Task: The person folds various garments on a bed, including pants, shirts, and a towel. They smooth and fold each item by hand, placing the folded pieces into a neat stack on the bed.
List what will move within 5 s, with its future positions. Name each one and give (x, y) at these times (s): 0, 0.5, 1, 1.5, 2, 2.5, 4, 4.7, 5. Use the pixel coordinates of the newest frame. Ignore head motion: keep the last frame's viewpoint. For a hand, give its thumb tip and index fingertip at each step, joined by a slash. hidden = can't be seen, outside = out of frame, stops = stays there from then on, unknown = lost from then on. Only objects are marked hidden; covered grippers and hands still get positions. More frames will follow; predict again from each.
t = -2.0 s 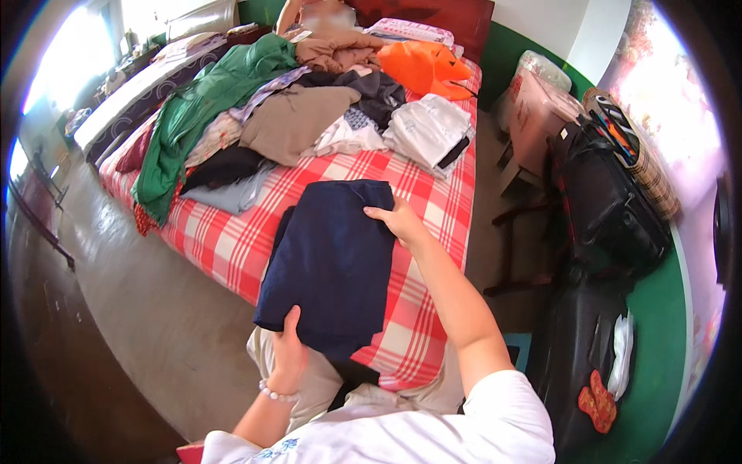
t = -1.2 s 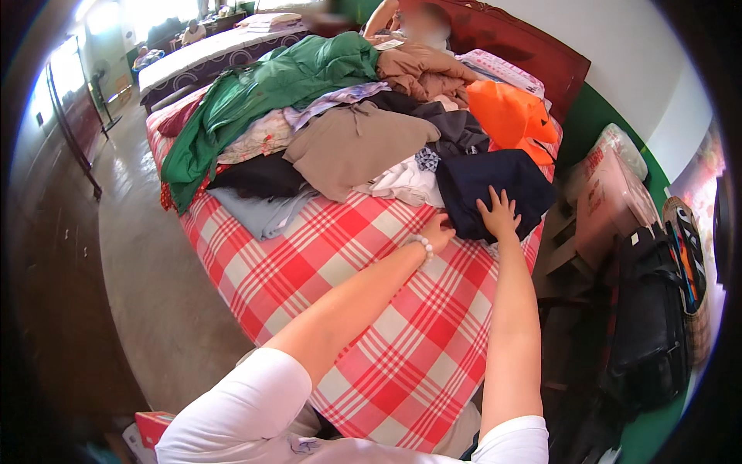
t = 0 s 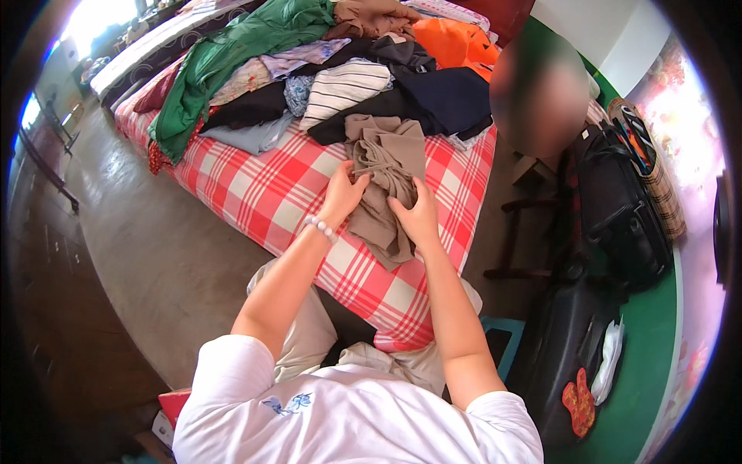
tan drawstring pants: (385, 186) (398, 202) (390, 207) (367, 184) (353, 202) (364, 193) (391, 207) (409, 212) (430, 208)
left hand: (366, 175)/(353, 162) (372, 192)/(378, 179) (405, 196)/(390, 176) (297, 142)/(301, 136) (267, 175)/(254, 166) (226, 161)/(229, 152) (314, 233)/(314, 228) (505, 203)/(515, 224) (526, 192)/(529, 194)
right hand: (394, 202)/(418, 178) (443, 216)/(435, 206) (404, 202)/(411, 191) (468, 172)/(459, 161) (450, 215)/(453, 212) (532, 155)/(527, 156) (578, 201)/(579, 198) (545, 208)/(548, 186) (539, 228)/(546, 196)

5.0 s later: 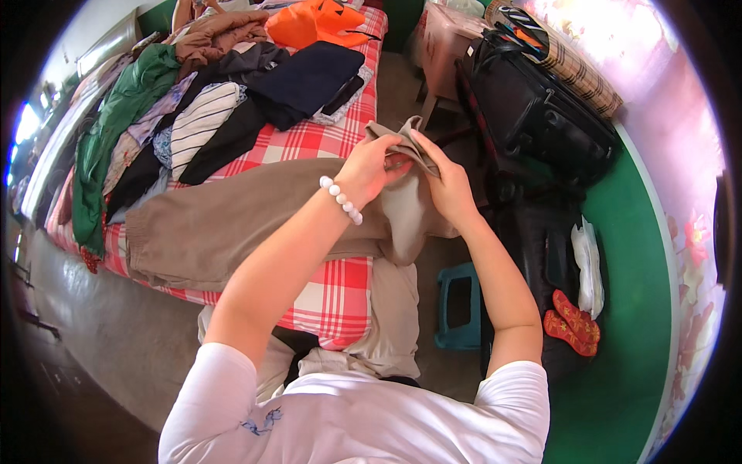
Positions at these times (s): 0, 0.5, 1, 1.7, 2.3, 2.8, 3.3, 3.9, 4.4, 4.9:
tan drawstring pants: (272, 209) (310, 224) (307, 217) (277, 228) (268, 227) (281, 221) (392, 176) (400, 209) (402, 208) (407, 203)
left hand: (396, 137)/(402, 138) (371, 141)/(374, 146) (350, 118)/(354, 122) (282, 147)/(284, 148) (275, 153)/(275, 151) (276, 147)/(276, 142) (414, 45)/(419, 44) (443, 115)/(445, 112) (440, 88)/(440, 86) (448, 77)/(450, 75)
right hand: (427, 168)/(417, 132) (404, 217)/(400, 189) (375, 282)/(383, 276) (404, 230)/(404, 223) (351, 273)/(348, 258) (358, 286)/(355, 265) (517, 196)/(515, 193) (501, 239)/(508, 231) (494, 243)/(496, 232) (512, 252)/(521, 257)

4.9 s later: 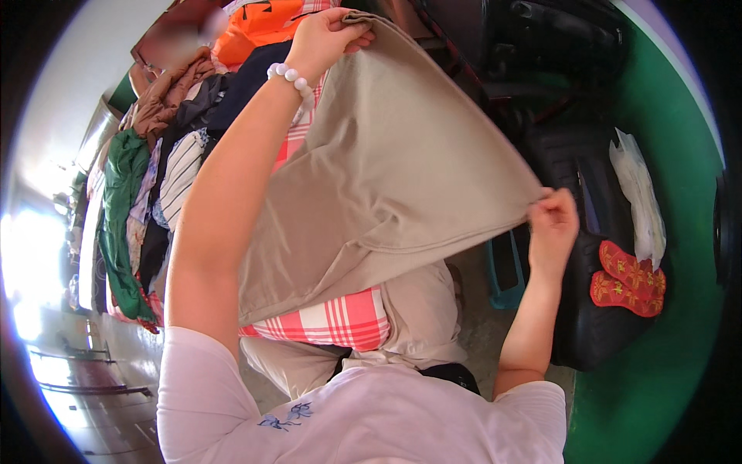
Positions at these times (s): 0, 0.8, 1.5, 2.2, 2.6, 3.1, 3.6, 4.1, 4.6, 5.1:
tan drawstring pants: (371, 191) (349, 216) (266, 262) (277, 256) (290, 250) (274, 260) (241, 285) (271, 249) (253, 266) (251, 270)
left hand: (363, 24)/(367, 19) (377, 57)/(381, 53) (243, 205)/(224, 186) (389, 291)/(385, 266) (403, 277)/(404, 261) (361, 298)/(358, 281) (251, 344)/(246, 336) (315, 325)/(296, 308) (322, 336)/(322, 326) (317, 324)/(287, 296)
right hand: (530, 206)/(543, 211) (544, 218)/(555, 212) (278, 332)/(271, 325) (342, 154)/(346, 152) (365, 107)/(369, 106) (317, 90)/(324, 85) (208, 212)/(213, 207) (280, 165)/(284, 163) (280, 148)/(286, 146) (274, 171)/(287, 160)

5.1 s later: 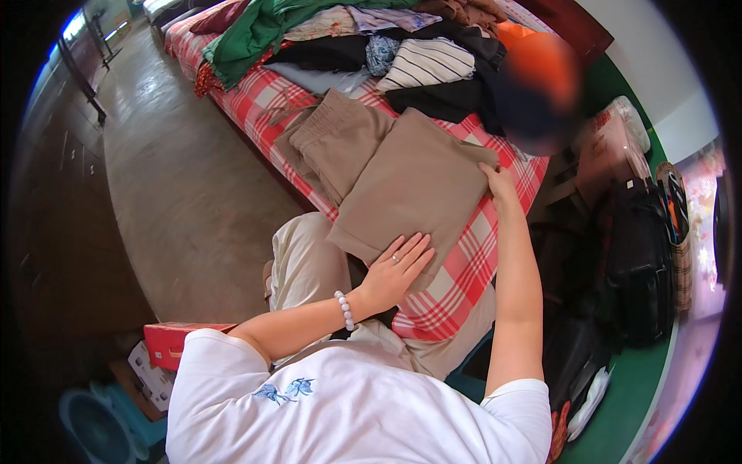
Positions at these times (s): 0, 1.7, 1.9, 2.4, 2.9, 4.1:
tan drawstring pants: (388, 183) (413, 178) (484, 126) (424, 207) (431, 203) (434, 202)
left hand: (408, 285)/(433, 250) (389, 153)/(393, 148) (404, 139)/(429, 121) (340, 184)/(330, 154) (373, 159)/(391, 149) (359, 188)/(349, 182)
right hand: (481, 160)/(485, 162) (472, 159)/(472, 143) (516, 155)/(520, 141) (504, 225)/(492, 230) (484, 179)/(472, 165) (490, 205)/(486, 210)

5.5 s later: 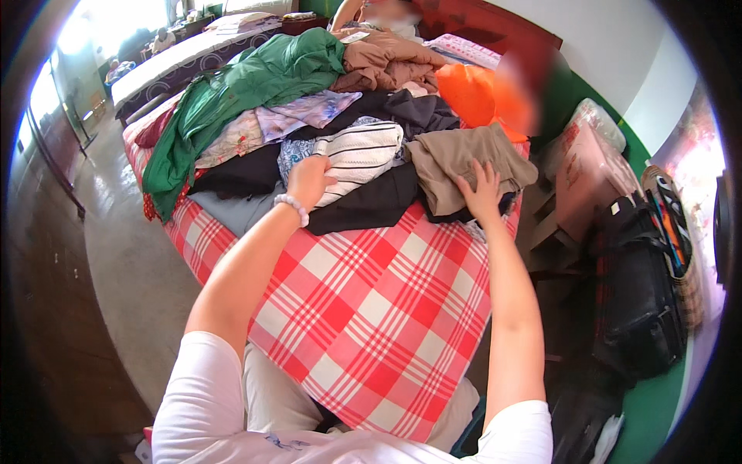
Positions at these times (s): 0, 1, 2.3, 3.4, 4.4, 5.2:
white top with black stripes: (357, 154) (365, 373) (360, 337) (354, 322) (356, 327) (355, 295)
left hand: (334, 178)/(327, 170) (342, 330)/(347, 325) (251, 289)/(253, 260) (256, 377)/(253, 353) (314, 348)/(302, 333) (445, 390)/(447, 368)
right hand: (457, 180)/(474, 161) (419, 361)/(414, 337) (497, 331)/(494, 313) (469, 403)/(478, 383) (443, 362)/(444, 356) (434, 209)/(442, 211)

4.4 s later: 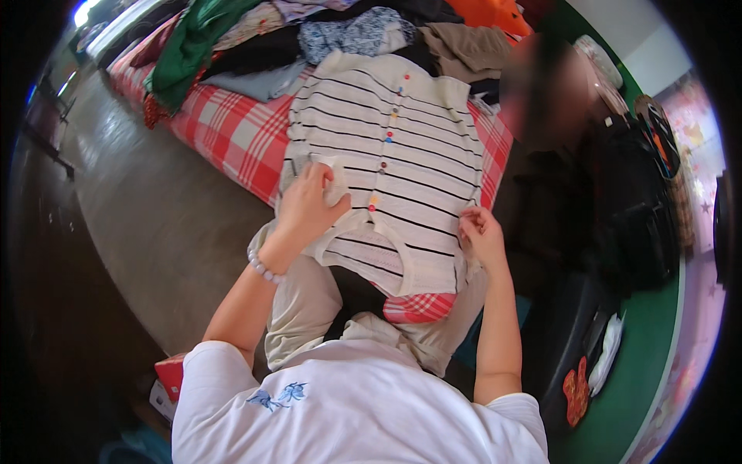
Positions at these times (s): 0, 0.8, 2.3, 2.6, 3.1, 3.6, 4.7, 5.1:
white top with black stripes: (383, 174) (371, 161) (387, 201) (385, 201) (382, 197) (387, 198) (390, 184) (387, 172)
left hand: (343, 195)/(331, 178) (463, 255)/(464, 233) (340, 249)/(340, 242) (342, 259)/(337, 254) (321, 254)/(315, 255) (321, 247)/(309, 241) (244, 97)/(239, 87) (303, 112)/(300, 85)
right hand: (463, 221)/(462, 215) (442, 88)/(448, 93) (404, 93)/(399, 89) (416, 90)/(413, 84) (446, 79)/(433, 62) (418, 100)/(416, 94) (564, 194)/(554, 180) (491, 177)/(500, 168)

